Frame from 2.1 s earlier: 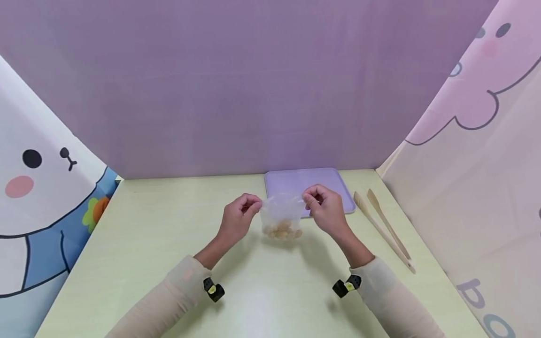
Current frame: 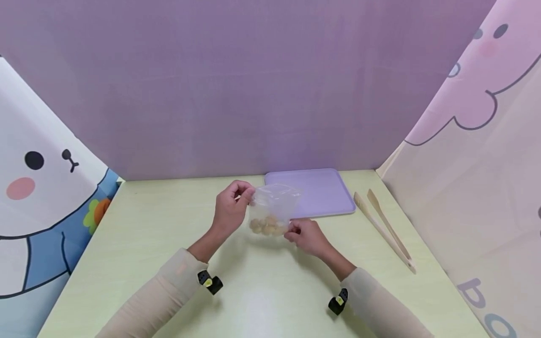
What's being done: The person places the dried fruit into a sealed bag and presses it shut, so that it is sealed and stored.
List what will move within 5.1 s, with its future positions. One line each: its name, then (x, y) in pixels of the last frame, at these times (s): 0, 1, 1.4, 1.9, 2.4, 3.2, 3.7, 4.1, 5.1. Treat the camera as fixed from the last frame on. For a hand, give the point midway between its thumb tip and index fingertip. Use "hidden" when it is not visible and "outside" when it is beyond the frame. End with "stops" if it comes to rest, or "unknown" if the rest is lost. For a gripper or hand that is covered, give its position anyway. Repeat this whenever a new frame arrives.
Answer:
clear zip bag of dried fruit: (272, 211) (277, 219) (273, 217) (272, 218) (274, 221) (274, 224) (286, 222) (282, 228) (279, 231)
left hand: (251, 190) (258, 196) (256, 197) (255, 198) (254, 199) (256, 202) (265, 212) stops
right hand: (285, 238) (288, 240) (292, 221) (298, 211) (298, 211) (297, 213) (301, 208) (301, 209) (294, 214)

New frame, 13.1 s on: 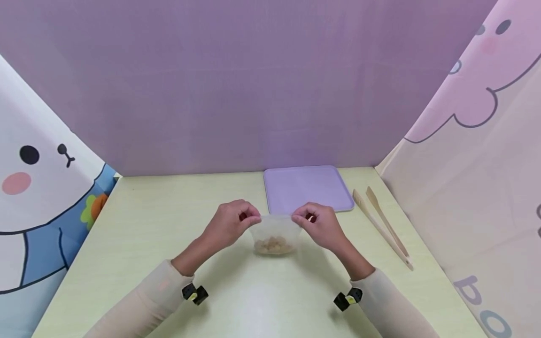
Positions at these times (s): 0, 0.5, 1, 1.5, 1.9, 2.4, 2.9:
clear zip bag of dried fruit: (276, 235) (272, 256) (271, 251) (271, 251) (271, 256) stops
left hand: (258, 222) (254, 240) (254, 226) (255, 222) (252, 226) (252, 229) (250, 230)
right hand: (291, 219) (289, 235) (285, 223) (284, 221) (284, 224) (285, 227) (286, 230)

